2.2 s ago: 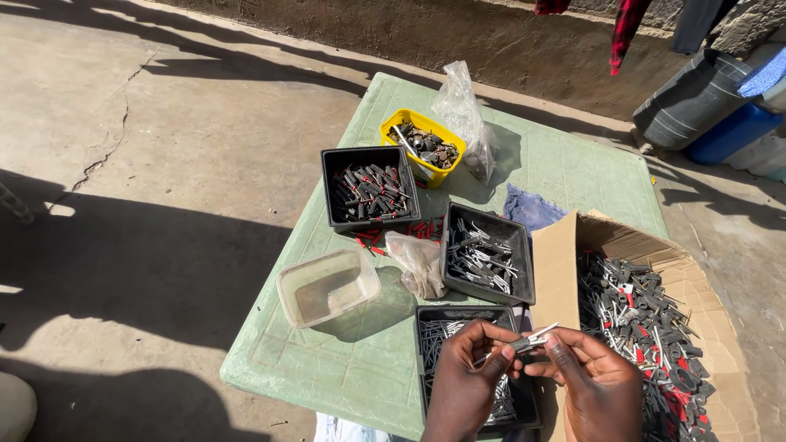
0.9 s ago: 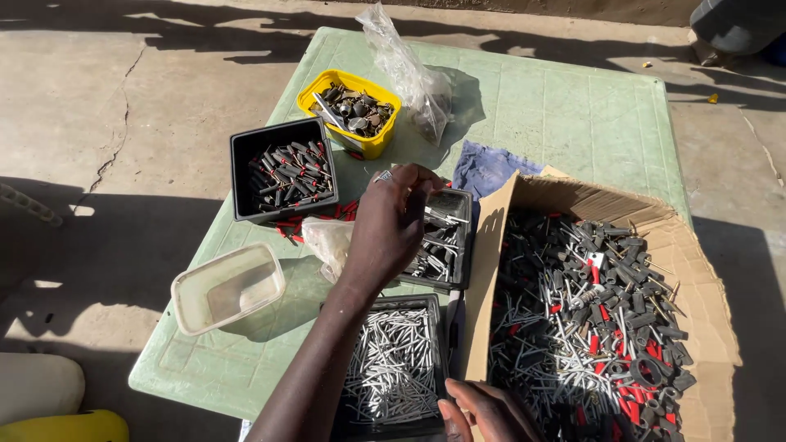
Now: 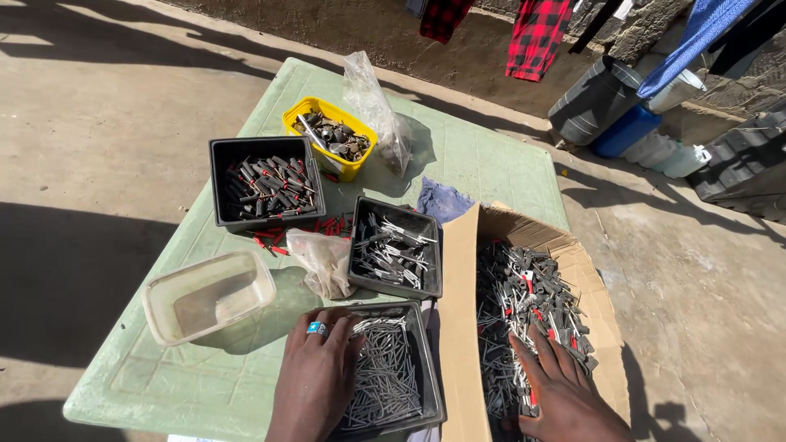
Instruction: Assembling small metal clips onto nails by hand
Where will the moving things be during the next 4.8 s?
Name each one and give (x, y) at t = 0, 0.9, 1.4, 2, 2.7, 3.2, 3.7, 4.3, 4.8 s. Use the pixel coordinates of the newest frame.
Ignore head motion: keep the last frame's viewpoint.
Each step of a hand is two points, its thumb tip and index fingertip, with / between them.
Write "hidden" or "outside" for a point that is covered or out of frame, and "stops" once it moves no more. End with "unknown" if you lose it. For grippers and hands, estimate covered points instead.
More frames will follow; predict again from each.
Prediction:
black sleeve clip: hidden hidden hidden hidden hidden (420, 357) (390, 349) (357, 327) (363, 334)
bent white nail: hidden hidden (567, 380) hidden hidden (436, 360) (414, 365) hidden hidden
left hand: (360, 339)/(359, 320) (331, 359)/(347, 344) (368, 370)/(377, 354) (374, 352)/(375, 329) (400, 349)/(411, 337) (416, 366)/(419, 359) (388, 354)/(395, 346) (363, 336)/(357, 328) (365, 345)/(362, 332)
right hand: (520, 426)/(512, 336) (532, 364)/(525, 362) (587, 355)/(575, 352) (538, 336)/(534, 314) (453, 356)/(449, 339) (450, 364)/(438, 362) (434, 385)/(420, 378) (529, 386)/(530, 360) (558, 368)/(550, 357)

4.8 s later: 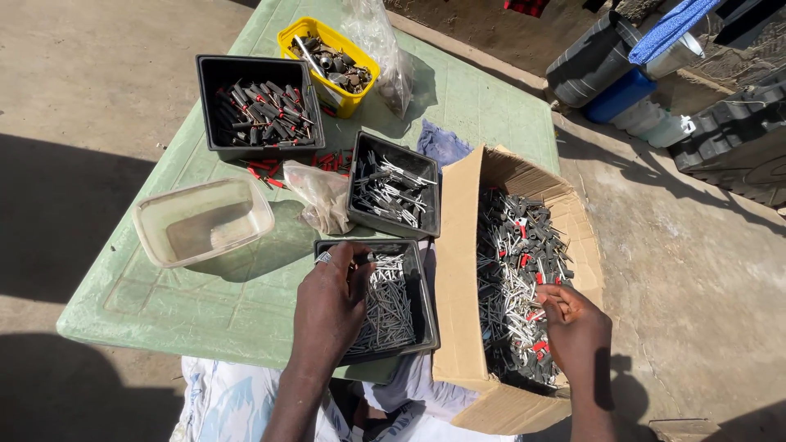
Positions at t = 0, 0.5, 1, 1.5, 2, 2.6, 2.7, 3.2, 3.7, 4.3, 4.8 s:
left hand: (369, 268)/(366, 256) (375, 275)/(374, 265) (376, 273)/(375, 262) (382, 275)/(378, 267) (385, 276)/(381, 266) (385, 277)/(381, 270) (386, 277)/(382, 269) (386, 282)/(382, 273) (384, 285)/(378, 278) stops
right hand: (545, 300)/(538, 290) (501, 298)/(494, 288) (518, 321)/(520, 307) (503, 297)/(492, 268) (499, 356)/(502, 281) (514, 326)/(498, 274) (515, 329)/(500, 273) (511, 321)/(495, 281) (517, 304)/(497, 262) (528, 296)/(541, 263) (521, 307)/(532, 257)

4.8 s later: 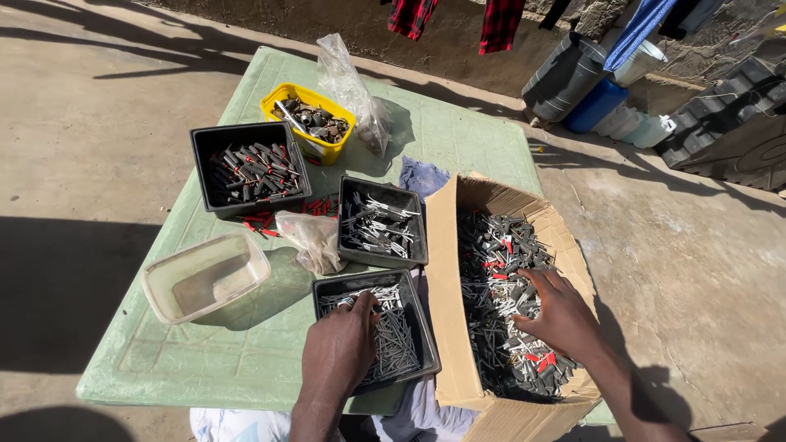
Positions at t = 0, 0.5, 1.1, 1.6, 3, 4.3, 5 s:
black sleeve clip: hidden hidden hidden hidden (408, 324) (349, 311) (344, 301)
long white nail: hidden hidden hidden hidden (448, 340) (394, 310) (399, 305)
black clip with bent white nails: hidden hidden hidden hidden (482, 350) (417, 324) (452, 329)
left hand: (374, 319)/(372, 304) (376, 317)/(373, 309) (375, 318)/(371, 309) (376, 316)/(374, 307) (434, 329)/(437, 312) (355, 311)/(354, 307) (334, 303)/(335, 296)
right hand: (515, 322)/(518, 272) (549, 328)/(549, 327) (553, 349)/(547, 351) (513, 367)/(520, 369) (454, 348)/(446, 337) (385, 313)/(389, 346) (419, 305)/(422, 294)

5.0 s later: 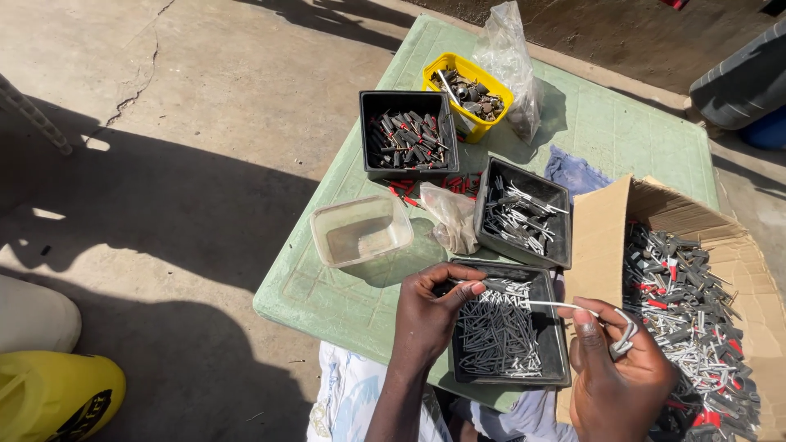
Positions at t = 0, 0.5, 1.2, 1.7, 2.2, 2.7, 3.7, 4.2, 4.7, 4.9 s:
black sleeve clip: (494, 285) (520, 295) (525, 297) (538, 291) (538, 293) (546, 297) (540, 293) (523, 290) (558, 225) hidden
long white nail: (555, 304) (559, 306) (556, 299) (557, 293) (554, 288) (562, 291) (560, 291) (543, 285) hidden hidden
black clip with bent white nails: (619, 347) (626, 360) (602, 343) (603, 334) (576, 329) (592, 328) (589, 325) (562, 317) (585, 251) (585, 219)
left hand: (484, 284)/(484, 278) (509, 299)/(507, 286) (517, 296)/(514, 290) (526, 296)/(529, 286) (531, 298)/(530, 290) (535, 296)/(545, 295) (530, 297)/(520, 299) (512, 291)/(501, 296) (489, 270)/(492, 257) (473, 276)/(483, 260)
right hand: (582, 311)/(584, 300) (598, 310)/(603, 308) (574, 300)/(575, 294) (575, 296)/(574, 288) (558, 299)/(555, 268) (563, 297)/(566, 268) (544, 295)/(546, 278) (523, 291)/(518, 286) (558, 225)/(556, 234) (566, 198)/(557, 210)

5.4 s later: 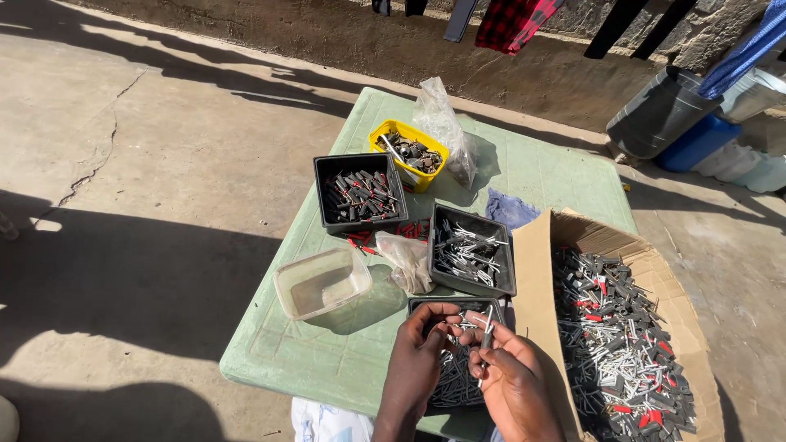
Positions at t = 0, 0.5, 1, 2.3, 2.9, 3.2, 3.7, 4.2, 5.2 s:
black clip with bent white nails: (486, 340) (479, 337) (460, 339) (437, 336) (449, 336) (448, 335) (443, 334) (445, 336) (454, 334)
left hand: (442, 328)/(460, 310) (485, 340)/(484, 345) (454, 315)/(455, 337) (427, 317)/(439, 325) (442, 318)/(443, 333) (440, 316)/(442, 333) (436, 314)/(444, 326) (438, 316)/(439, 329) (446, 313)/(456, 326)
right hand: (479, 351)/(468, 315) (476, 357)/(478, 325) (460, 372)/(466, 327) (575, 322)/(567, 315) (574, 312)/(576, 317) (594, 319)/(591, 314) (585, 343)/(569, 325) (581, 335)/(579, 335) (610, 366)/(613, 372)

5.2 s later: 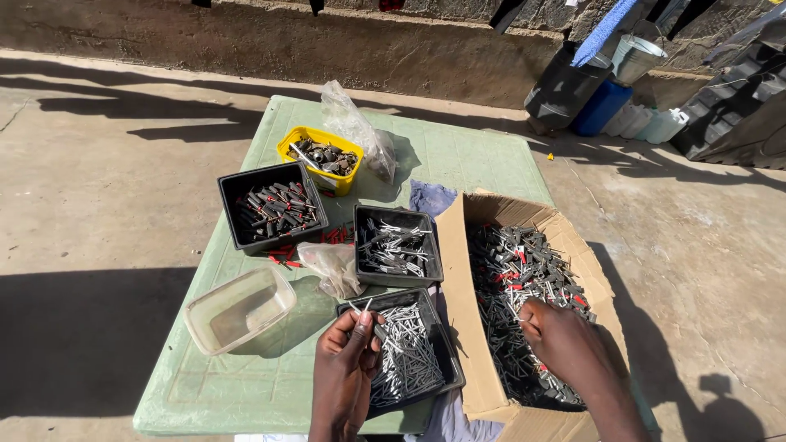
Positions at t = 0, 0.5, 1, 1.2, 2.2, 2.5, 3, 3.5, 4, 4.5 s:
black clip with bent white nails: (379, 331) (390, 332) (407, 336) (408, 339) (410, 339) (415, 339) (417, 337) (418, 326) hidden hidden
white nail: hidden (526, 340) (436, 349) (434, 353) (433, 347) (433, 346) (430, 342) hidden hidden hidden
left hand: (368, 313)/(380, 323) (379, 312)/(391, 324) (392, 317)/(404, 328) (394, 320)/(399, 339) (392, 322)/(406, 329) (397, 324)/(411, 328) (402, 321)/(415, 326) (399, 319)/(406, 332) (373, 343)/(378, 309) (378, 319)/(381, 332)
right hand: (533, 328)/(535, 333) (549, 342)/(539, 336) (470, 350)/(459, 357) (464, 350)/(456, 359) (456, 349)/(447, 343) (446, 345)/(447, 332) (453, 340)/(435, 335) (435, 345)/(423, 311) (427, 284)/(436, 289) (512, 294)/(508, 300)

